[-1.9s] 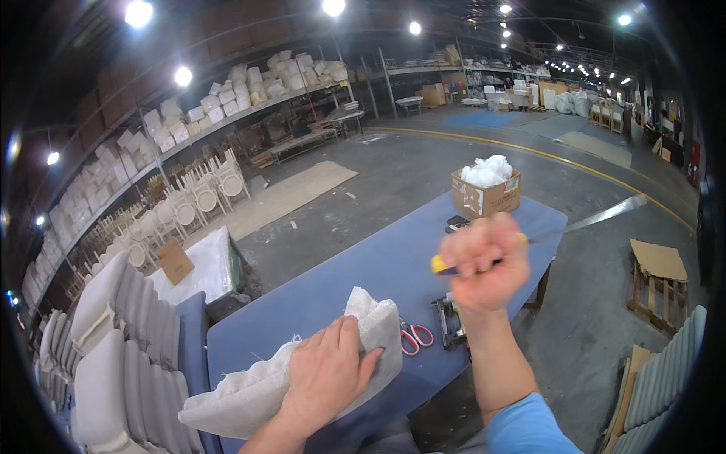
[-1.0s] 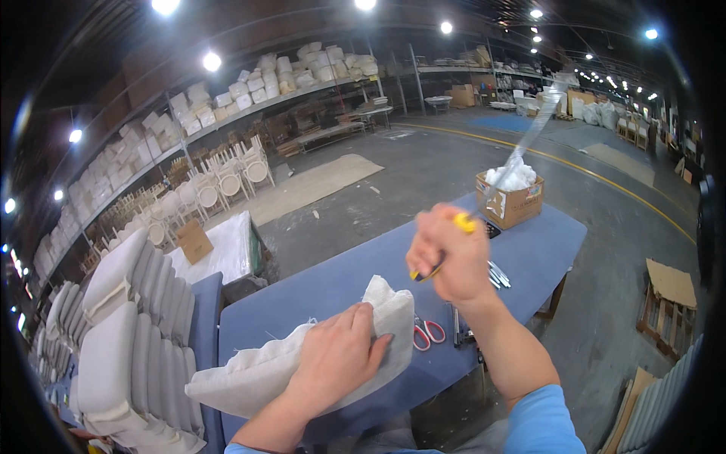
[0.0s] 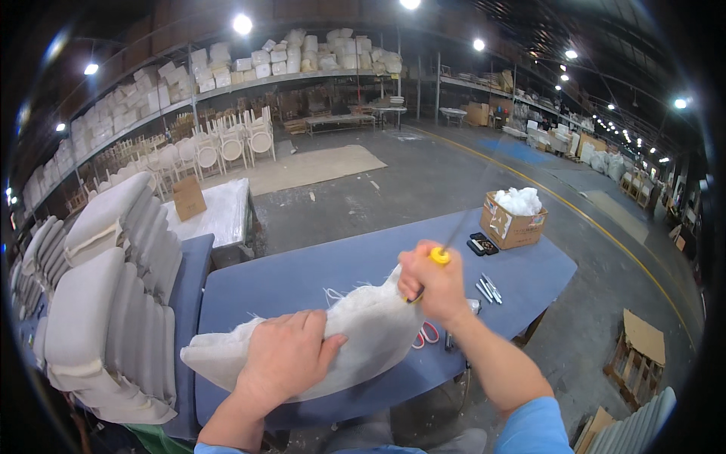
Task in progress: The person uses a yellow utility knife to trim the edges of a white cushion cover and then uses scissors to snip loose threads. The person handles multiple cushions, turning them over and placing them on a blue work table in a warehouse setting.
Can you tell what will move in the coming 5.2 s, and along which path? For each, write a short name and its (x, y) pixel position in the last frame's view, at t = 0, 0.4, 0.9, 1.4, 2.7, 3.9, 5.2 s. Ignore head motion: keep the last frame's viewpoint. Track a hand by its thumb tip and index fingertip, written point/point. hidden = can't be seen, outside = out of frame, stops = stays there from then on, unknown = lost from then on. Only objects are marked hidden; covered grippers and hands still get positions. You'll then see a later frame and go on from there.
white fabric seat cushion: (318, 346) (316, 338) (322, 337) (315, 338) (311, 345) (350, 313) (334, 302)
long yellow-handled screwdriver: (442, 250) (457, 230) (460, 239) (464, 235) (451, 310) (397, 268) (418, 199)
left hand: (338, 343)/(318, 324) (335, 342)/(316, 322) (338, 344)/(321, 325) (332, 345)/(313, 324) (219, 365)/(204, 319) (346, 379)/(322, 356) (325, 375)/(296, 353)
right hand: (425, 241)/(439, 264) (421, 233)/(437, 253) (421, 242)/(439, 262) (424, 230)/(439, 253) (442, 298)/(431, 304) (372, 247)/(376, 284) (386, 186)/(401, 215)

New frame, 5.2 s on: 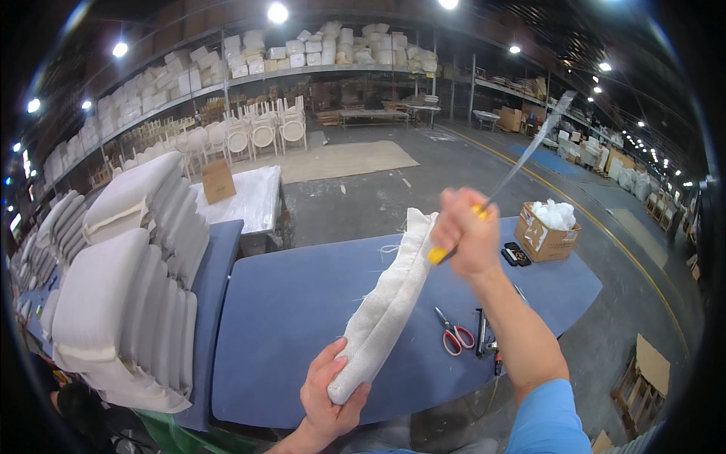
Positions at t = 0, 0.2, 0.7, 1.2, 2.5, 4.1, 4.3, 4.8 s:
white fabric seat cushion: (386, 306) (385, 308) (390, 303) (386, 304) (380, 306) (362, 348) (360, 363) (372, 315)
long yellow-handled screwdriver: (484, 208) (458, 231) (479, 187) (473, 186) (481, 208) (351, 301) (338, 339) (488, 364)
left hand: (368, 382)/(342, 359) (367, 383)/(341, 360) (363, 388)/(342, 360) (362, 386)/(341, 358) (365, 377)/(341, 352) (378, 366)/(346, 338) (378, 368)/(346, 338) (370, 365)/(338, 337)
right hand: (453, 190)/(465, 223) (414, 223)/(437, 247) (445, 180)/(462, 198) (438, 179)/(454, 193) (458, 194)/(463, 218) (267, 292)/(312, 325) (286, 325)/(324, 349) (410, 338)/(422, 360)

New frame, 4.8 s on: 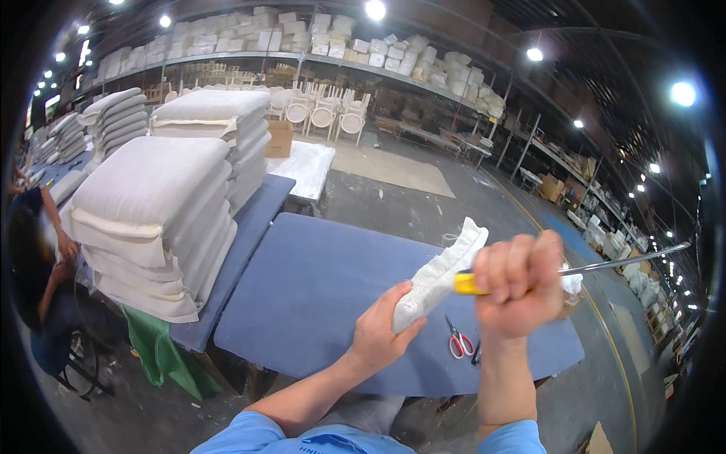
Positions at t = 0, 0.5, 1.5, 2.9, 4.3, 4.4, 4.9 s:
white fabric seat cushion: (439, 276) (446, 269) (421, 270) (434, 272) (451, 287) (451, 288) (457, 289)
long yellow-handled screwdriver: (550, 275) (507, 279) (430, 358) (457, 366) (614, 312) (538, 325) (565, 341)
left hand: (419, 319)/(407, 285) (414, 325)/(403, 287) (372, 299)/(370, 270) (441, 341)/(426, 294) (461, 365)/(469, 320) (460, 367)/(470, 321) (464, 371)/(476, 326)
right hand: (518, 248)/(509, 277) (482, 266)/(480, 291) (422, 355)/(418, 363) (437, 365)/(440, 366) (557, 304)/(563, 309) (532, 319)/(539, 308) (528, 332)/(535, 330)

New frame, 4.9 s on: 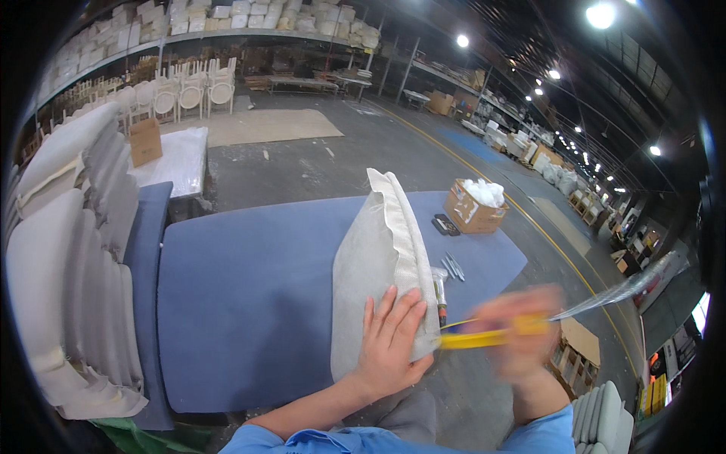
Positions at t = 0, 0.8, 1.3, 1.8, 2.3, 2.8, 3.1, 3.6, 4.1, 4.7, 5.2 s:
white fabric seat cushion: (382, 267) (388, 269) (392, 264) (392, 261) (402, 281) (408, 275) (407, 278) (330, 331) (322, 335) (321, 335) (327, 332)
long yellow-handled screwdriver: (542, 322) (517, 323) (506, 323) (590, 299) (560, 314) (539, 300) (471, 308) (423, 354) (415, 374) (433, 366) (431, 363)
left hand: (424, 352)/(421, 306) (420, 349)/(419, 305) (413, 346)/(411, 304) (408, 343)/(405, 303) (443, 355)/(448, 310) (430, 348)/(443, 306) (341, 341)/(362, 303) (244, 383)/(232, 354) (264, 416)/(250, 396) (251, 405)/(254, 398) (268, 404)/(242, 376)
right hand: (494, 320)/(501, 314) (569, 294)/(566, 294) (510, 316)/(508, 314) (567, 299)/(561, 294) (540, 318)/(535, 311) (517, 295)/(513, 299) (459, 298)/(449, 303) (411, 349)/(407, 354) (396, 371)/(399, 372) (420, 358)/(415, 359) (421, 358)/(412, 353)

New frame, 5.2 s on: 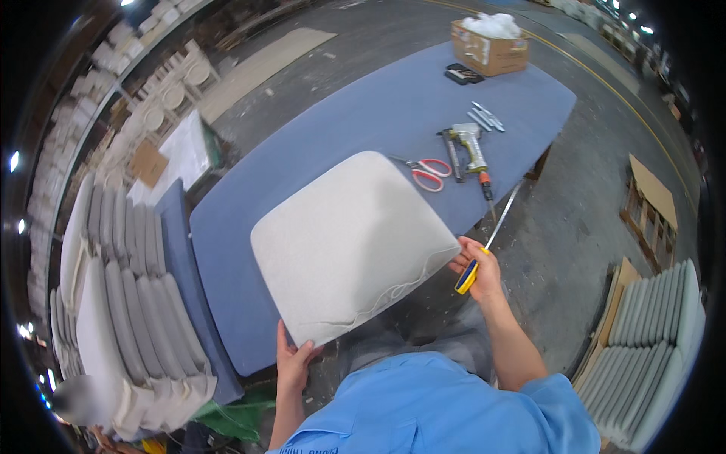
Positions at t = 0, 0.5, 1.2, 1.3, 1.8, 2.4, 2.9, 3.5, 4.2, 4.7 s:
white fabric seat cushion: (349, 244) (335, 241) (263, 218) (255, 219) (254, 202) (296, 186) (337, 177) (267, 186) (282, 178) (275, 184)
long yellow-handled screwdriver: (485, 247) (484, 223) (420, 168) (424, 160) (489, 65) (397, 35) (367, 34) (525, 41) (482, 43) (431, 60)
left hand: (311, 342)/(287, 320) (221, 311)/(223, 294) (214, 254)/(181, 227) (299, 226)/(274, 180) (325, 162)/(304, 131) (314, 158)/(293, 132) (312, 145)/(294, 119) (320, 161)/(302, 134) stops
right hand: (470, 243)/(460, 238) (458, 232)/(447, 221) (380, 171)/(382, 164) (385, 160)/(385, 160) (448, 49)/(443, 73) (363, 32)/(373, 48) (363, 22)/(368, 37) (449, 6)/(443, 30) (380, 41)/(388, 61) (377, 60)/(382, 81)

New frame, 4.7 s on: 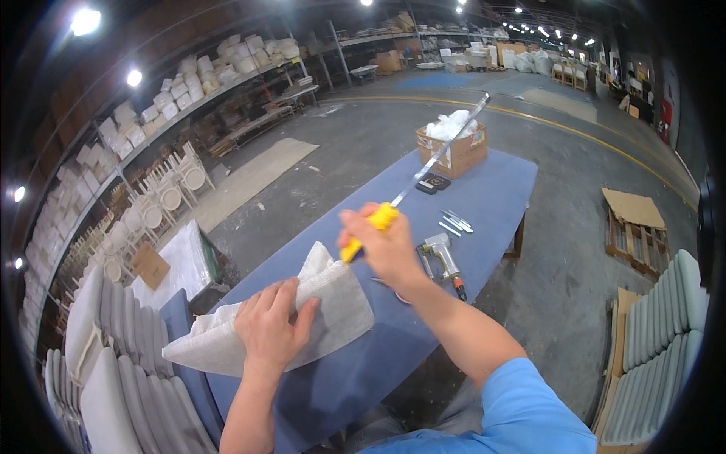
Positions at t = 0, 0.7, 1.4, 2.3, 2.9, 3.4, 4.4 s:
white fabric seat cushion: (281, 320) (293, 295) (300, 246) (299, 250) (297, 279) (279, 324) (272, 333)
long yellow-handled screwdriver: (392, 207) (394, 318) (394, 318) (394, 318) (394, 318) (394, 318) (468, 234)
bunch of metal staple strips: (455, 222) (455, 222) (454, 221) (388, 189) (394, 197) stops
silver pneumatic staple gun: (439, 257) (439, 257) (439, 257) (439, 257) (438, 255) (392, 263) (395, 267)
left hand: (314, 302)/(297, 282) (312, 289)/(291, 270) (305, 254)/(283, 244) (304, 258)/(283, 251) (316, 294)/(289, 274) (321, 311)/(302, 293) (331, 312)/(308, 294)
right hand: (350, 216)/(356, 232) (417, 277)/(425, 265) (459, 234)/(466, 221) (397, 202)/(402, 192) (444, 266)/(452, 251) (394, 288)/(400, 278) (446, 243)/(449, 230)

